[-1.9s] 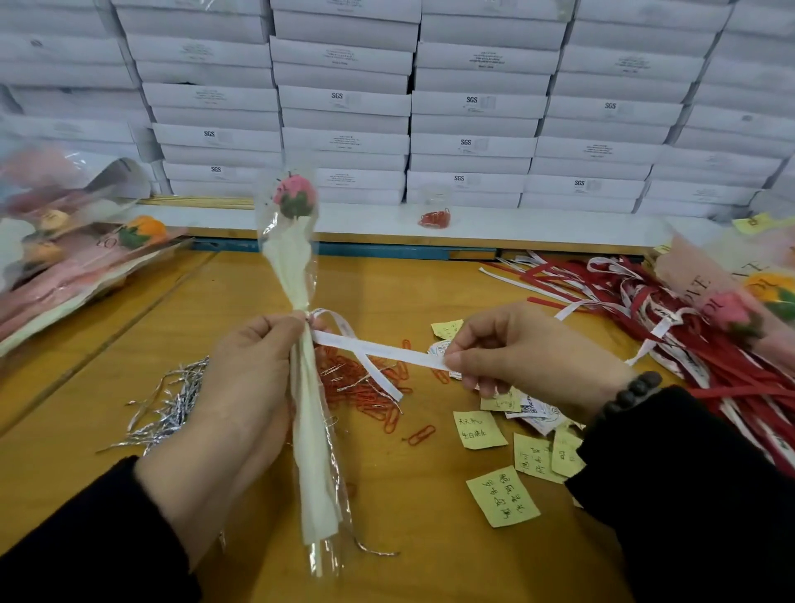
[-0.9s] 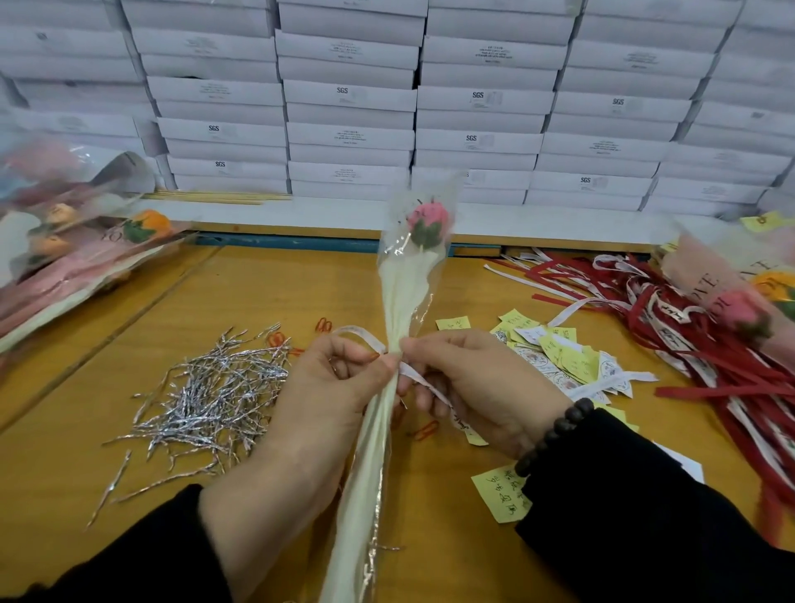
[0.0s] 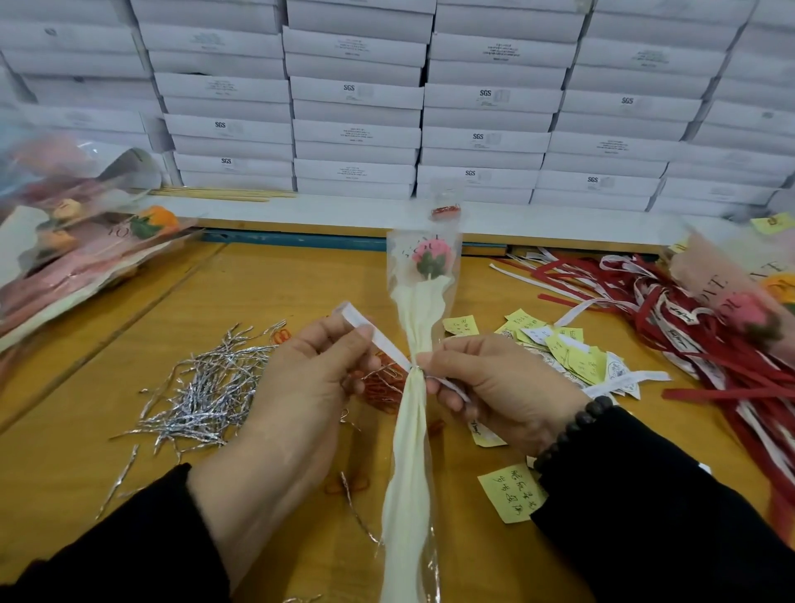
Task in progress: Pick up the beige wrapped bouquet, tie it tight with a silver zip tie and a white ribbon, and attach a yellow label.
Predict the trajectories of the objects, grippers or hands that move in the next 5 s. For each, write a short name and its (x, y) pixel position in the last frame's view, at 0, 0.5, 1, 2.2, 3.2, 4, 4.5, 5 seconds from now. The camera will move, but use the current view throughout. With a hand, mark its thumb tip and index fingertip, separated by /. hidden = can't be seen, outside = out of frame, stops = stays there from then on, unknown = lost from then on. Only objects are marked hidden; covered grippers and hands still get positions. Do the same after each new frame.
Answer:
beige wrapped pink rose bouquet: (415, 385) (405, 407) (404, 420) (404, 436) (404, 436) (396, 427) stops
white printed ribbon: (397, 356) (391, 388) (395, 411) (438, 365) (407, 364) (417, 370) (408, 367) (405, 374)
left hand: (375, 333)/(377, 326) (376, 333)/(382, 346) (395, 356)/(389, 369) (411, 369)/(423, 288) (417, 374)/(428, 346) (414, 373)/(400, 378) (398, 362)/(399, 377) (397, 360)/(393, 380)
right hand: (411, 359)/(428, 388) (394, 395)/(415, 429) (386, 399)/(413, 435) (433, 352)/(409, 337) (405, 356)/(394, 367) (411, 353)/(414, 345) (389, 379)/(411, 331) (447, 369)/(435, 383)

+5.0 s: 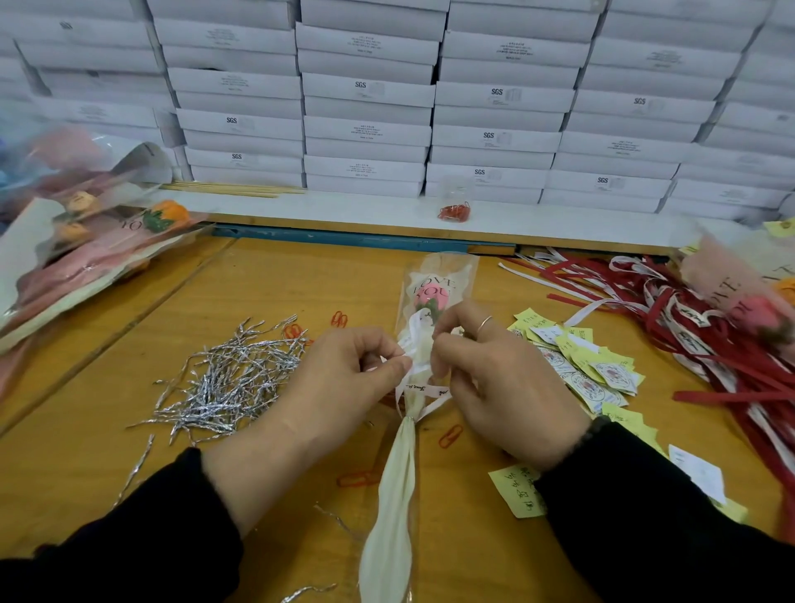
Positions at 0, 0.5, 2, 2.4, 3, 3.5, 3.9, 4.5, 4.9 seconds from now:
beige wrapped pink rose bouquet: (409, 420) (415, 420) (413, 412) (412, 412) (421, 412) (418, 399) (417, 404) (407, 414) (399, 424)
white printed ribbon: (417, 370) (413, 373) (414, 408) (417, 409) (418, 410) (416, 391) (413, 399) (408, 393) (404, 419)
left hand: (409, 356)/(406, 375) (413, 371)/(407, 397) (336, 387)/(315, 394) (402, 409)/(391, 385) (369, 401)/(358, 407) (375, 349)/(387, 341) (362, 370)/(365, 375) (419, 351)/(424, 389) (427, 362)/(416, 421)
right hand: (458, 366)/(447, 380) (428, 381)/(410, 360) (517, 417)/(538, 421) (438, 414)/(443, 390) (462, 418)/(466, 422) (468, 407)/(469, 405) (422, 403)/(427, 425) (402, 424)/(411, 446) (431, 402)/(467, 432)

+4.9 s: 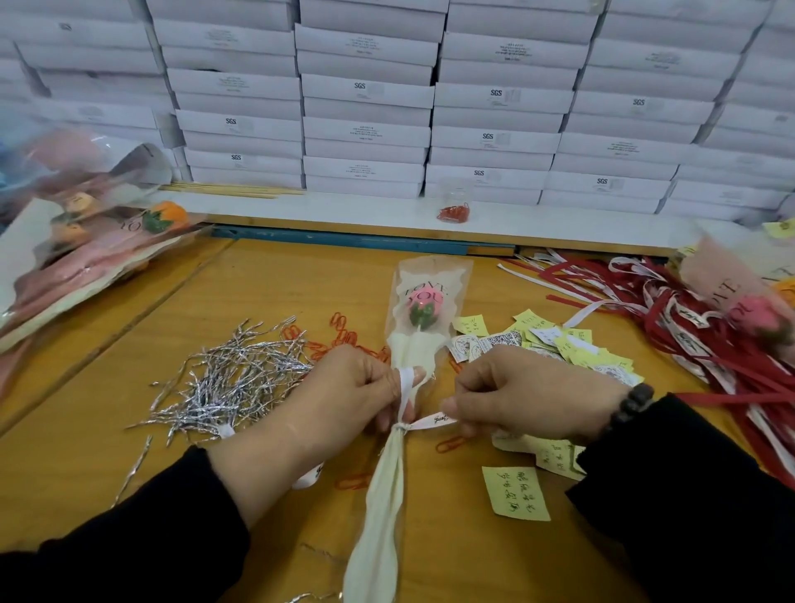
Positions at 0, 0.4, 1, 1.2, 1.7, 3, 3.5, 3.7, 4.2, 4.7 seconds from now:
beige wrapped pink rose bouquet: (397, 425) (387, 419) (392, 421) (395, 421) (410, 424) (403, 419) (391, 419) (390, 410) (391, 402) (395, 410)
white printed ribbon: (402, 420) (392, 397) (401, 392) (400, 393) (405, 401) (406, 411) (391, 388) (386, 388) (391, 390) (398, 378)
left hand: (425, 364)/(414, 423) (409, 363)/(385, 418) (420, 376)/(390, 422) (423, 381)/(395, 421) (424, 384)/(400, 435) (386, 360)/(389, 373) (390, 348)/(382, 372) (391, 332)/(397, 383) (401, 346)/(379, 395) (413, 372)/(384, 413)
right hand: (429, 403)/(466, 434) (425, 365)/(409, 382) (422, 368)/(393, 350) (409, 381)/(381, 357) (405, 384)/(405, 395) (478, 338)/(477, 353) (379, 410)/(389, 417) (380, 399)/(397, 400) (426, 365)/(418, 395) (403, 391)/(375, 365)

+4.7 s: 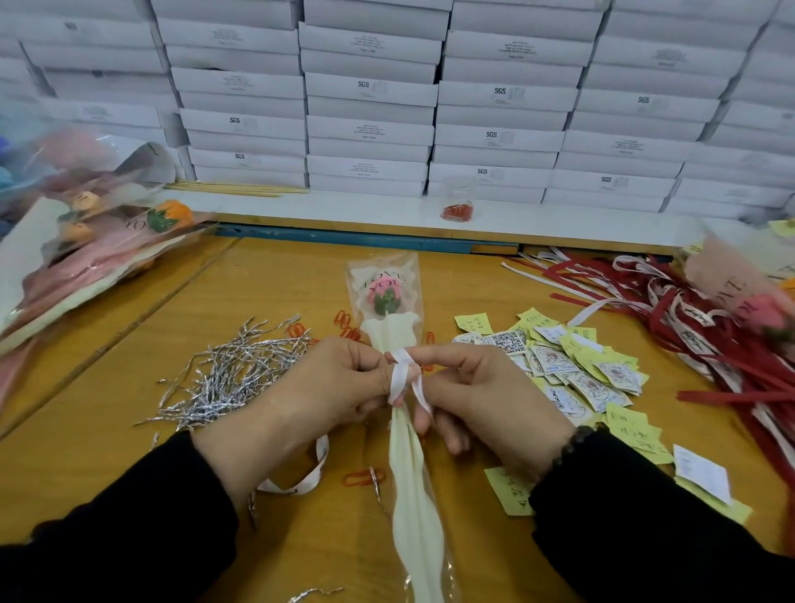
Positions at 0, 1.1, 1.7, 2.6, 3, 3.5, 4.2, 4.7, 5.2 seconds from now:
beige wrapped pink rose bouquet: (401, 408) (405, 401) (416, 394) (374, 391) (374, 389) (360, 398) (295, 427) (321, 457) (324, 457)
white printed ribbon: (404, 375) (405, 390) (410, 380) (386, 375) (379, 393) (279, 500) (151, 514) hidden hidden
left hand: (419, 370)/(391, 411) (394, 374)/(393, 390) (366, 368)/(358, 384) (387, 341)/(376, 317) (397, 387)/(401, 307) (396, 383)/(373, 367) (376, 358)/(361, 349) (398, 327)/(387, 347) (367, 314)/(376, 329)
right hand: (409, 388)/(381, 363) (415, 397)/(427, 396) (462, 392)/(475, 399) (392, 389)/(412, 401) (444, 313)/(438, 340) (376, 387)/(390, 377) (389, 381)/(408, 378) (385, 378)/(381, 351) (412, 364)/(420, 369)

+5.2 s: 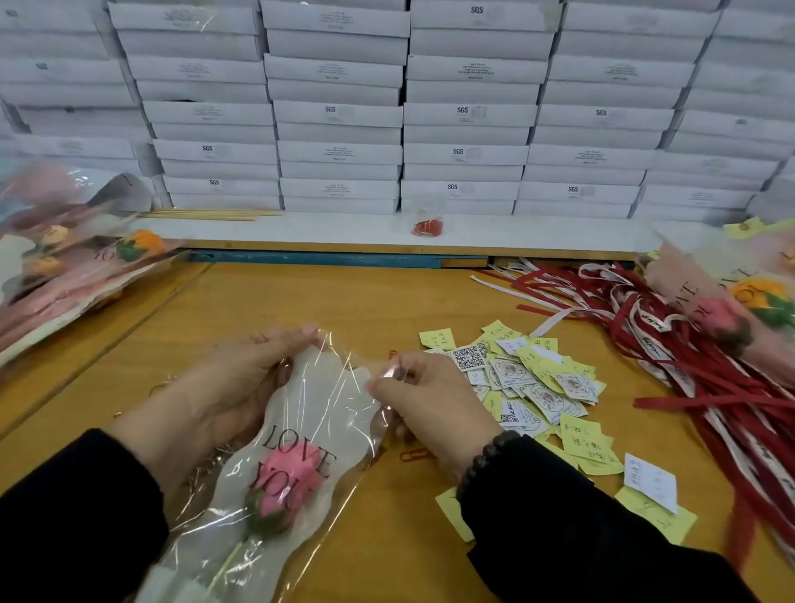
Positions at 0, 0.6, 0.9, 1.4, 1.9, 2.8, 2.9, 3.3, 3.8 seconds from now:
beige wrapped pink rose bouquet: (273, 485) (288, 494) (291, 493) (296, 494) stops
yellow handwritten label: hidden hidden hidden (491, 343) (385, 344) (334, 351) (347, 356) (357, 360) (342, 361)
left hand: (318, 338)/(330, 351) (327, 350)/(331, 359) (331, 349)/(332, 359) (334, 352)/(331, 363) (335, 352)/(335, 360) (338, 351)/(336, 361) (338, 348)/(336, 360) (342, 351)/(337, 362) (337, 346)/(338, 356)
right hand: (365, 385)/(371, 390) (481, 352)/(467, 353) (446, 389)/(451, 372) (472, 327)/(470, 341) (382, 336)/(373, 333) (338, 340)/(336, 338) (346, 340)/(334, 337) (353, 346)/(329, 301) (338, 342)/(355, 308)

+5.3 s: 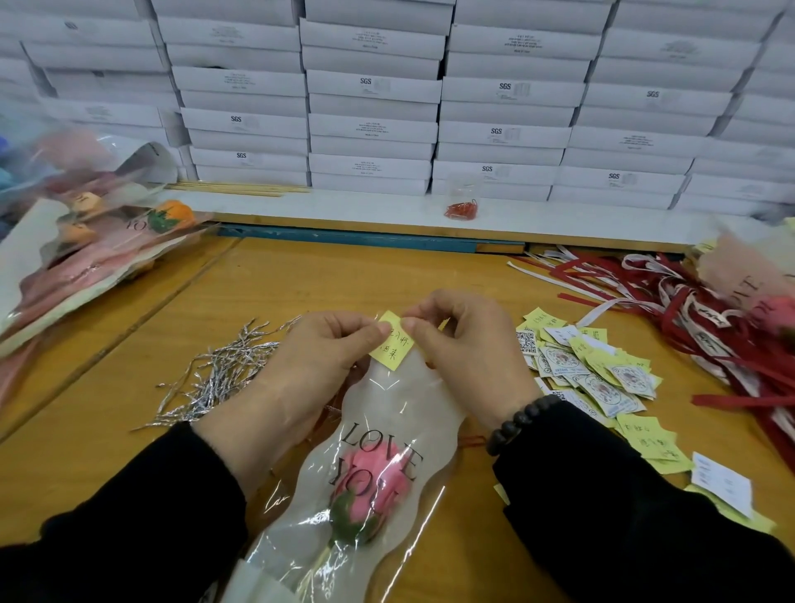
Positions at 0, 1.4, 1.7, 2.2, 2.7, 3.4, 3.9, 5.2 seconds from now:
yellow handwritten label: (391, 341) (386, 348) (388, 350) (389, 349) (401, 353) (405, 358) (406, 355) (401, 354)
red paper clip: hidden hidden (458, 370) (450, 319) (427, 321) (421, 335) (420, 327) (420, 326)
left hand: (390, 328)/(402, 348) (384, 331)/(384, 353) (385, 333)/(385, 355) (386, 333)/(387, 354) (400, 334)/(401, 357) (404, 339)/(406, 360) (404, 336)/(408, 357) (399, 336)/(400, 357)
right hand: (397, 313)/(396, 318) (467, 360)/(458, 359) (470, 358)/(460, 362) (451, 312)/(450, 305) (422, 315)/(428, 313) (412, 316)/(419, 315) (413, 307)/(418, 308) (419, 310)/(414, 311)

